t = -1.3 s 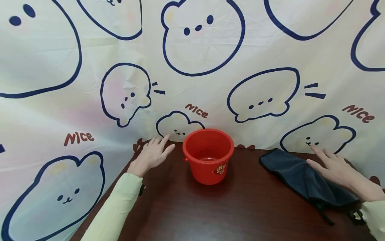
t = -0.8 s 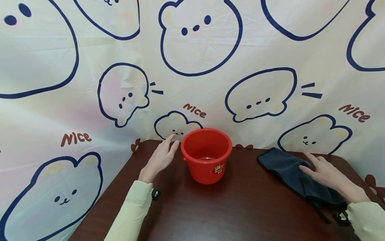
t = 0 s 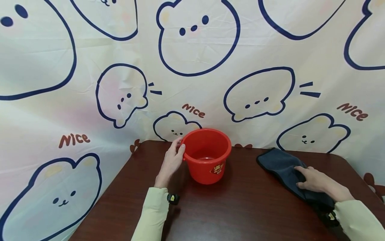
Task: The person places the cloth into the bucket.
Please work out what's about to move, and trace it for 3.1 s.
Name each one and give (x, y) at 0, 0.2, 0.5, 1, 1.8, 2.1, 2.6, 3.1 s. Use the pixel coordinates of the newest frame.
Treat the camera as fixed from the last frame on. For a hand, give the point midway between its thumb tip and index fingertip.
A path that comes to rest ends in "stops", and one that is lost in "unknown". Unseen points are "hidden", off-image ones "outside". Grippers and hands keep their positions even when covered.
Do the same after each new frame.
dark gray-blue cloth: (296, 177) (294, 178) (294, 180) (290, 171) (273, 141) (263, 134) (243, 125) (220, 123)
right hand: (292, 176) (292, 179) (292, 180) (294, 159) (282, 131) (273, 123) (254, 114) (231, 112)

